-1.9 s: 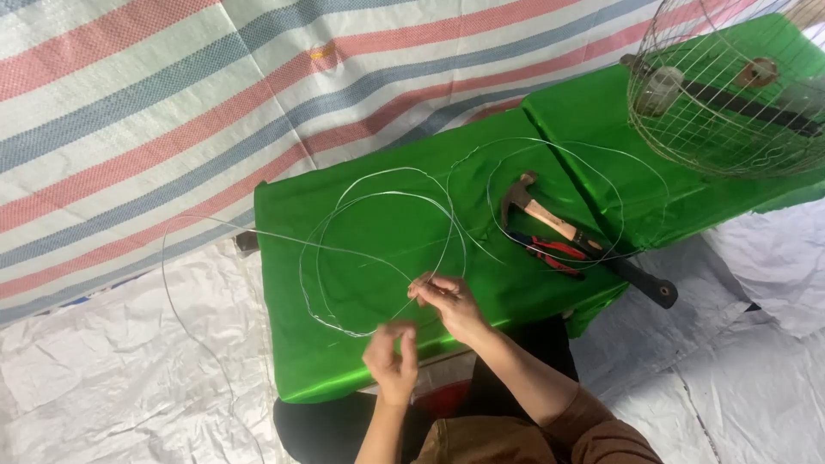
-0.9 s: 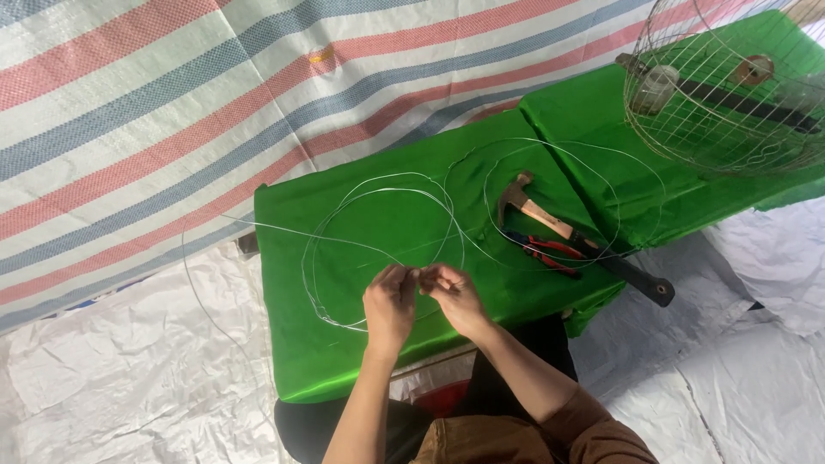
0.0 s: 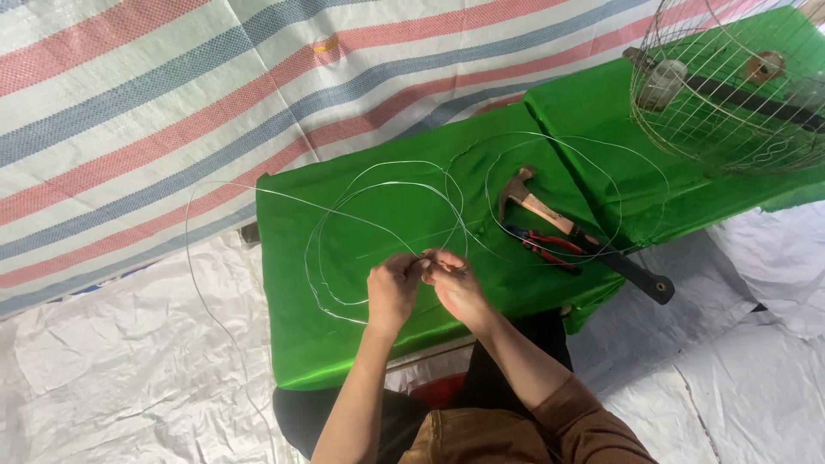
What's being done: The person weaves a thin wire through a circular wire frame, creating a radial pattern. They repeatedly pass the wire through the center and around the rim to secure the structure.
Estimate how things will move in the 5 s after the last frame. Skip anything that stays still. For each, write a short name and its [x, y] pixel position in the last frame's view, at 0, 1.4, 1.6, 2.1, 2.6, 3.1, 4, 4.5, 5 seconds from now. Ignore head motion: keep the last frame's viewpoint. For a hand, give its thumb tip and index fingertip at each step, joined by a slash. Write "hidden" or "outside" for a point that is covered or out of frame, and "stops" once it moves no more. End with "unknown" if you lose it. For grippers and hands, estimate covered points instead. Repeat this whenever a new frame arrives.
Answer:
long thin wire strand: [290, 197] [300, 189] [294, 199] [285, 217] [285, 227] [284, 232] [295, 210] [301, 210] [299, 267]
left hand: [424, 264]/[423, 265] [410, 255]/[416, 270] [406, 258]/[414, 271] [399, 257]/[407, 273] [403, 260]/[412, 270] [405, 264]/[414, 271] [385, 256]/[398, 266] [388, 255]/[401, 264] [436, 290]/[426, 274]
right hand: [422, 264]/[422, 251] [419, 270]/[420, 259] [416, 276]/[417, 259] [483, 260]/[483, 248] [468, 291]/[469, 280] [473, 283]/[467, 279] [458, 306]/[444, 300] [458, 305]/[445, 301] [469, 291]/[463, 284]

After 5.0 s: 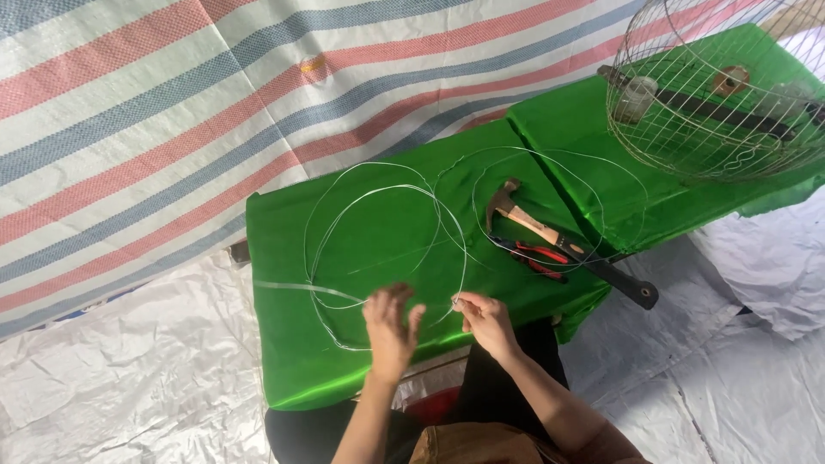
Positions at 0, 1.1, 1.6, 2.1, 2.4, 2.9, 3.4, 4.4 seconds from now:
long thin wire strand: [290, 286] [294, 279] [294, 289] [296, 354] [290, 352] [287, 337] [287, 339] [286, 397]
thin silver wire ring: [373, 235] [373, 235] [373, 235] [373, 235] [373, 235] [373, 235] [396, 233] [392, 232]
left hand: [426, 304]/[416, 289] [449, 308]/[448, 315] [449, 306]/[447, 310] [446, 306]/[454, 301] [448, 307]/[451, 302] [446, 310]/[450, 308] [443, 313]/[448, 307] [446, 319]/[447, 305]
right hand: [460, 303]/[454, 296] [459, 299]/[457, 294] [449, 293]/[457, 293] [456, 289]/[460, 284] [458, 294]/[458, 292] [393, 250]/[379, 233] [440, 275]/[430, 266] [458, 304]/[464, 317]

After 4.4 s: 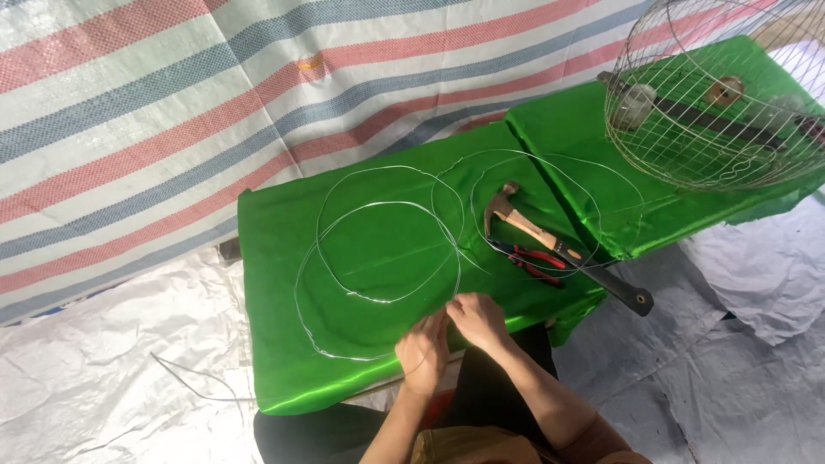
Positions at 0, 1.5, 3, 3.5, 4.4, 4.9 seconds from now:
long thin wire strand: [277, 398] [283, 356] [258, 394] [267, 406] [359, 289] [355, 290]
left hand: [443, 321]/[443, 306] [440, 322]/[437, 303] [422, 336]/[427, 329] [436, 388]/[441, 381] [445, 415]/[447, 424] [441, 405]/[445, 419]
right hand: [453, 305]/[459, 318] [446, 312]/[450, 310] [444, 323]/[444, 314] [443, 372]/[441, 380] [457, 440]/[478, 444] [459, 440]/[484, 438]

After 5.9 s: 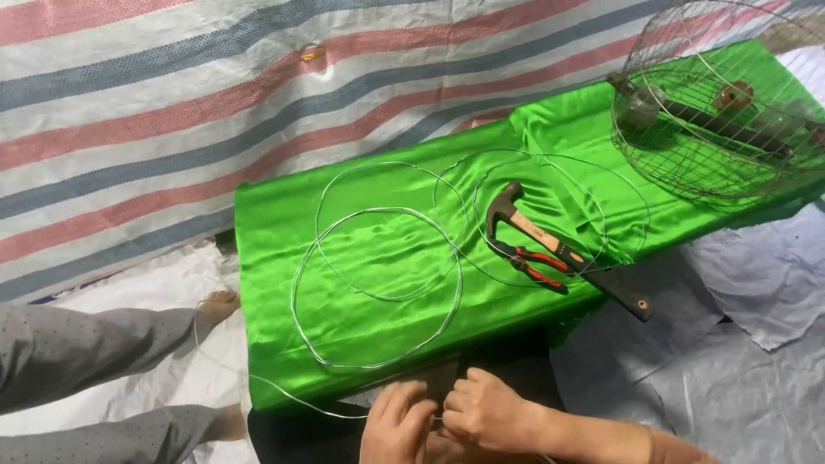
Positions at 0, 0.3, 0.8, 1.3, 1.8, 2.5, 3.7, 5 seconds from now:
long thin wire strand: [264, 380] [262, 441] [218, 377] [248, 404] [277, 429] hidden hidden hidden
left hand: [434, 417]/[435, 407] [427, 420]/[428, 420] [463, 414]/[449, 397] [447, 409]/[448, 408] [464, 421]/[456, 419] [454, 430]/[446, 431] [468, 437]/[464, 451] [479, 426]/[474, 435]
right hand: [445, 425]/[459, 422] [438, 420]/[460, 407] [453, 394]/[460, 413] [450, 408]/[460, 418] [457, 416]/[457, 442] [447, 437]/[457, 453] [481, 446]/[516, 441] [489, 423]/[506, 427]

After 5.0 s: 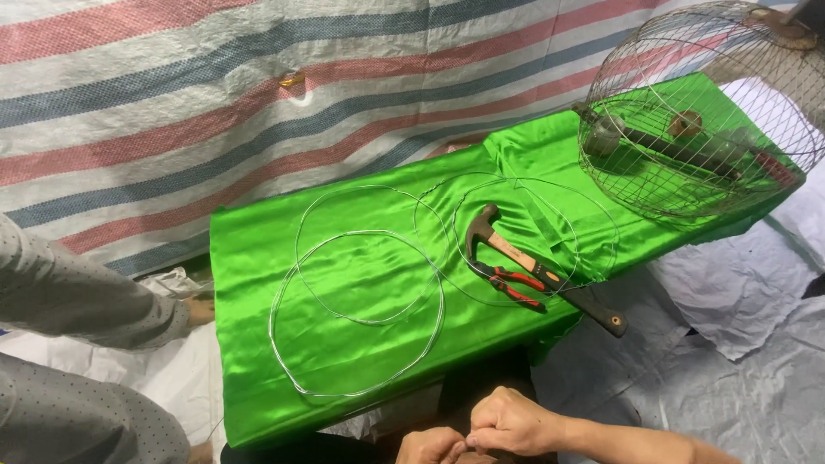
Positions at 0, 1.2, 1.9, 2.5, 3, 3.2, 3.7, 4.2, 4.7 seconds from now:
long thin wire strand: hidden outside [270, 457] [272, 451] [265, 453] [260, 455] [262, 459] outside [253, 460]
left hand: [464, 446]/[459, 456] [467, 444]/[466, 453] [451, 435]/[450, 432] [444, 426]/[444, 420] [447, 442]/[442, 435] [444, 458]/[444, 452] [448, 463]/outside [427, 456]/[424, 458] outside
right hand: [475, 442]/[492, 445] [476, 429]/[494, 445] [448, 434]/[463, 424] [448, 422]/[457, 418] [459, 439]/[462, 431] [460, 446]/[464, 438] outside/[480, 462] [449, 445]/[447, 434] [461, 460]/[460, 456]

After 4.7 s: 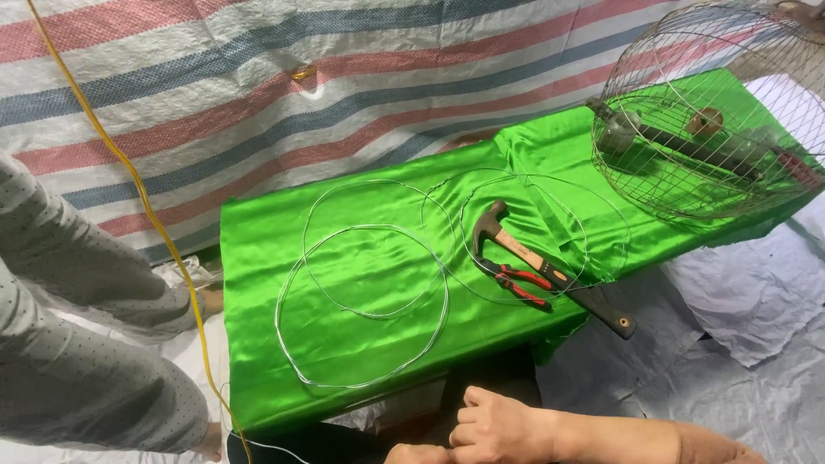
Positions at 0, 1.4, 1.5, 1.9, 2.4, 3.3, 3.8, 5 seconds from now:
long thin wire strand: [264, 445] hidden hidden [275, 446] [267, 445] [272, 449] [287, 434] [324, 402]
left hand: [452, 461]/outside [454, 444]/[454, 445] [455, 446]/[457, 448] [445, 436]/[449, 430] [457, 456]/[452, 454] [433, 425]/[428, 423] [397, 431]/[382, 432] [352, 395]/[328, 408]
right hand: [468, 454]/[468, 450] [463, 428]/[464, 421] [462, 433]/[478, 429] [457, 430]/[457, 422] [468, 448]/[477, 439] [447, 437]/[448, 418] [489, 392]/[477, 387] [473, 371]/[467, 373]

